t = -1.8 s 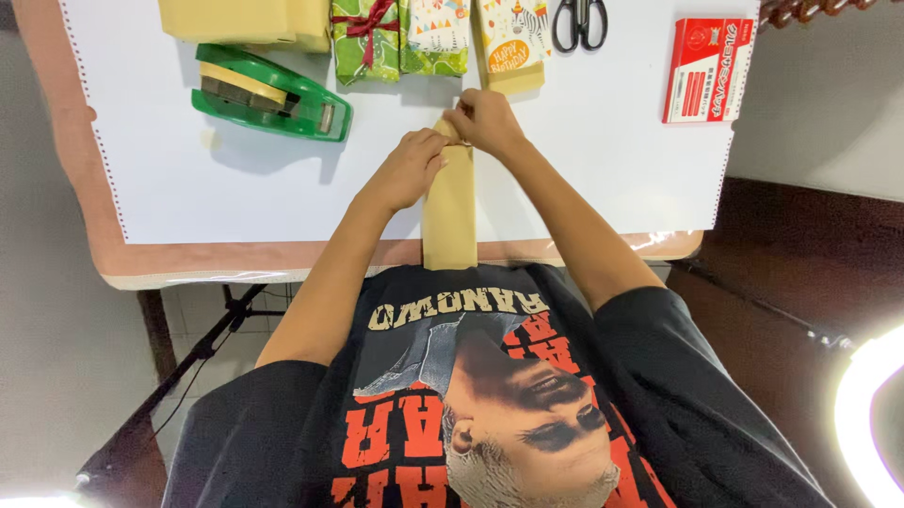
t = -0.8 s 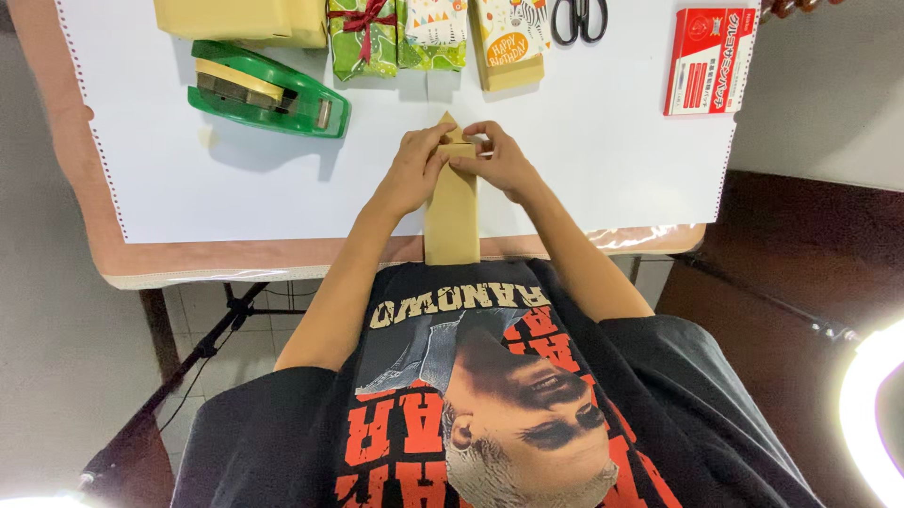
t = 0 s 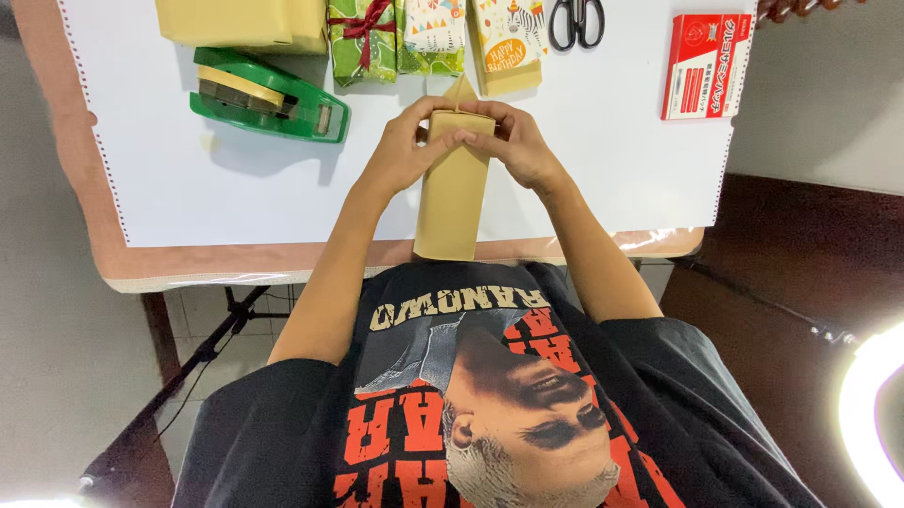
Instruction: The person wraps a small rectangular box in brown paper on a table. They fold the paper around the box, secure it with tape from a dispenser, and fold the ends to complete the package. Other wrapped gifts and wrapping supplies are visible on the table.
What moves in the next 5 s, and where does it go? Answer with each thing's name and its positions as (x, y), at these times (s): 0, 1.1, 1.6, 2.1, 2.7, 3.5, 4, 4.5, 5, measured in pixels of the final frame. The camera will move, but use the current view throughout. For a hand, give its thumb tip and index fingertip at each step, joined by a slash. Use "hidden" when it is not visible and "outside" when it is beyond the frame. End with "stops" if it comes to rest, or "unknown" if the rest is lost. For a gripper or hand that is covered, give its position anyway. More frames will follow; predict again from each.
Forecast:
small box wrapped in brown paper: (453, 183) (456, 189) (455, 182) (454, 184) (454, 188) (421, 193) (347, 216) (331, 219) (329, 220)
left hand: (465, 138)/(452, 111) (460, 137)/(447, 111) (455, 134)/(446, 114) (458, 141)/(448, 106) (454, 165)/(429, 127) (421, 204)/(405, 173) (369, 241)/(342, 222) (353, 242)/(325, 223) (353, 242)/(323, 223)
right hand: (468, 137)/(464, 108) (469, 144)/(458, 113) (466, 138)/(462, 104) (469, 138)/(476, 121) (467, 158)/(460, 144) (439, 188)/(425, 165) (321, 121)/(314, 96) (320, 123)/(332, 123) (334, 127)/(345, 129)

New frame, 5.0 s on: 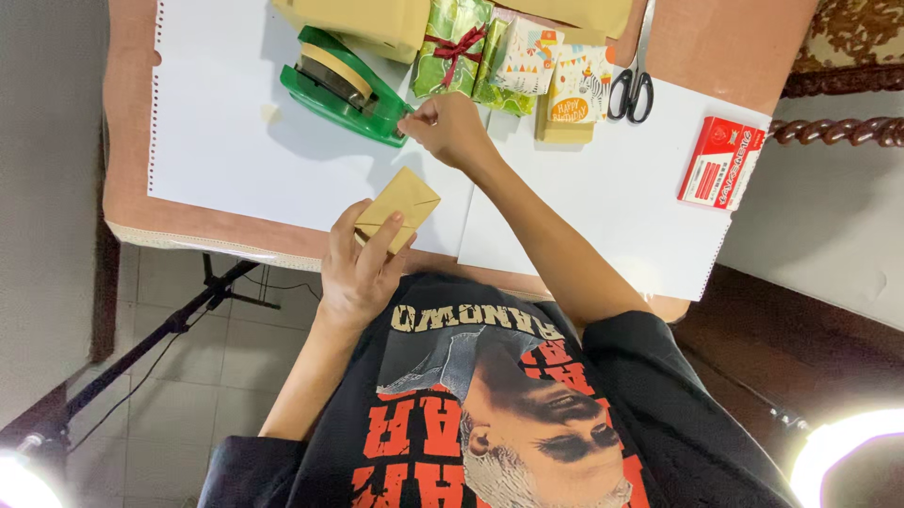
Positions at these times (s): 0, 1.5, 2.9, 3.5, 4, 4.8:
small box wrapped in brown paper: (398, 210) (404, 212) (445, 210) (464, 217) (479, 206) (498, 218)
left hand: (410, 236)/(396, 212) (418, 238)/(402, 217) (450, 248)/(464, 226) (457, 256)/(474, 223) (482, 243)/(472, 206) (464, 196)/(450, 168)
right hand: (404, 126)/(410, 130) (423, 134)/(426, 130) (486, 240)/(503, 198) (493, 237)/(506, 201) (490, 218)/(507, 176) (503, 234)/(500, 186)

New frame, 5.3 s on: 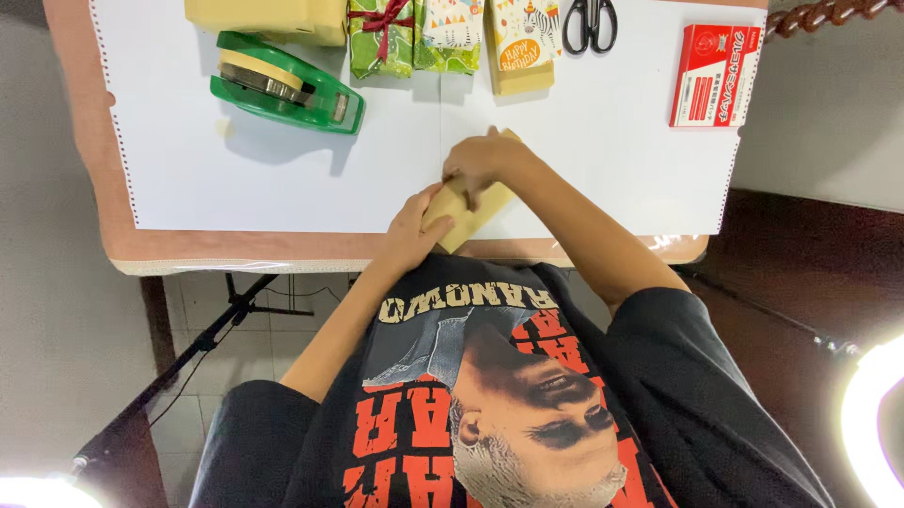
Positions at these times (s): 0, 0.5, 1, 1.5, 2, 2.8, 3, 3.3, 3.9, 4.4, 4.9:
left hand: (450, 220)/(437, 183) (454, 230)/(440, 205) (459, 184)/(451, 153) (459, 192)/(454, 155) (461, 185)/(458, 163) (466, 171)/(461, 165) (466, 171)/(461, 169) (468, 169)/(462, 166) (469, 167)/(463, 165) (462, 178)/(459, 165) (463, 176)/(458, 165)
right hand: (478, 212)/(449, 183) (509, 160)/(538, 134) (489, 178)/(511, 154) (490, 184)/(499, 163) (489, 188)/(491, 171) (488, 176)/(488, 174) (488, 175)/(489, 173) (487, 175)/(488, 173) (486, 171)/(486, 176) (490, 162)/(491, 170) (486, 145)/(488, 142)

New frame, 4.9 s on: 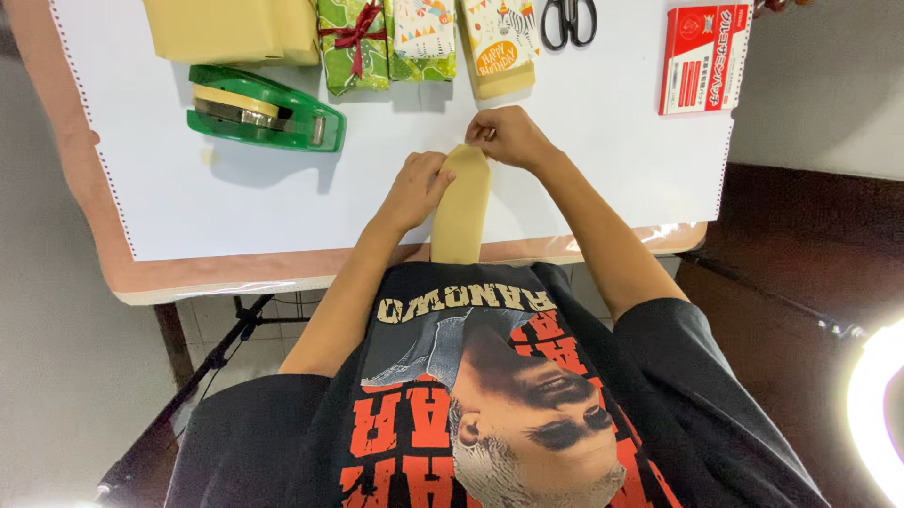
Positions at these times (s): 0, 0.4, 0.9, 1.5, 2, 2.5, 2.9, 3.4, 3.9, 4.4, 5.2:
small box wrapped in brown paper: (460, 206) (458, 203) (460, 203) (460, 204) (461, 205) (459, 203) (459, 190) stops
left hand: (450, 177)/(446, 166) (451, 174)/(446, 162) (451, 172)/(447, 160) (450, 172)/(448, 159) (451, 174)/(448, 168) (445, 161)/(447, 160) (439, 144)/(439, 150) (443, 137)/(437, 149) (438, 138)/(436, 139) (457, 157)/(460, 139) (469, 164)/(455, 141)

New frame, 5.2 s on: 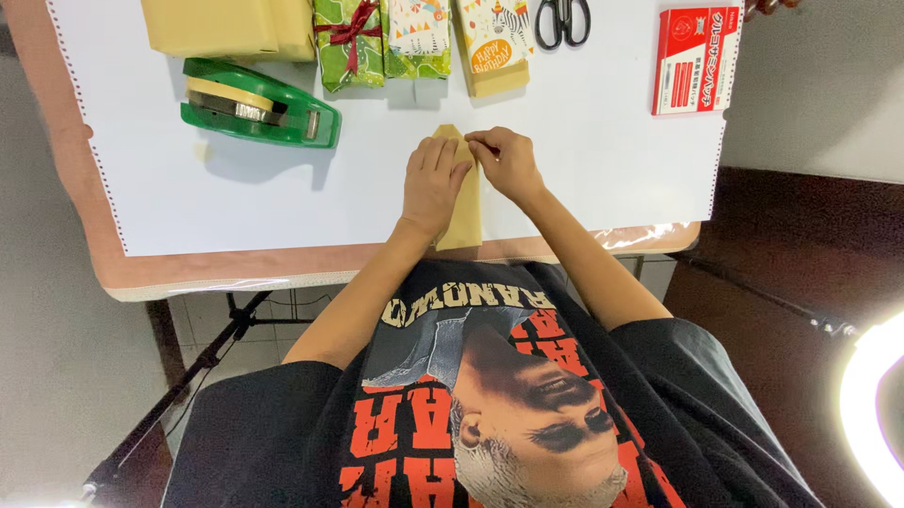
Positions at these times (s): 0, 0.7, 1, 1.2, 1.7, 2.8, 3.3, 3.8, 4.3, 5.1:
left hand: (467, 165)/(453, 141) (457, 160)/(443, 145) (444, 160)/(432, 153) (447, 162)/(435, 149) (467, 194)/(451, 164) (478, 189)/(478, 152) (475, 193)/(471, 154) (480, 208)/(470, 169) (479, 208)/(482, 160) (480, 184)/(462, 144)
right hand: (473, 142)/(469, 136) (467, 159)/(467, 145) (457, 173)/(463, 152) (459, 170)/(463, 153) (486, 150)/(489, 146) (487, 145)/(476, 129) (494, 154)/(484, 151) (497, 155)/(484, 144) (487, 149)/(485, 146) (494, 108)/(492, 113)

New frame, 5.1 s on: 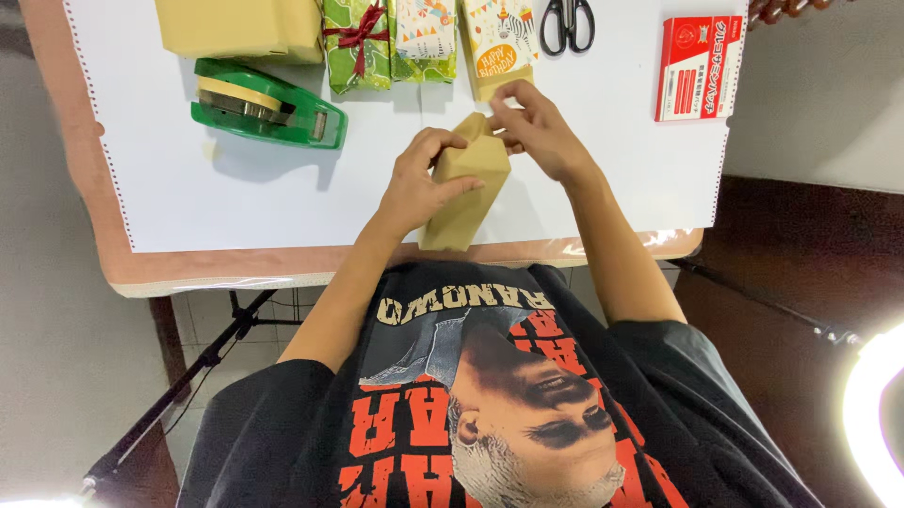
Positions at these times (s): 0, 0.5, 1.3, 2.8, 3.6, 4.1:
small box wrapped in brown paper: (463, 188) (462, 191) (458, 203) (455, 202) (418, 212) (358, 199)
left hand: (480, 184)/(463, 144) (479, 181)/(464, 144) (477, 183)/(457, 150) (436, 145)/(438, 147) (401, 188)/(385, 162) (379, 222)/(356, 203)
right hand: (495, 110)/(492, 115) (481, 148)/(487, 145) (480, 159)/(468, 148) (475, 146)/(466, 140) (417, 146)/(406, 143) (310, 122)/(304, 100)

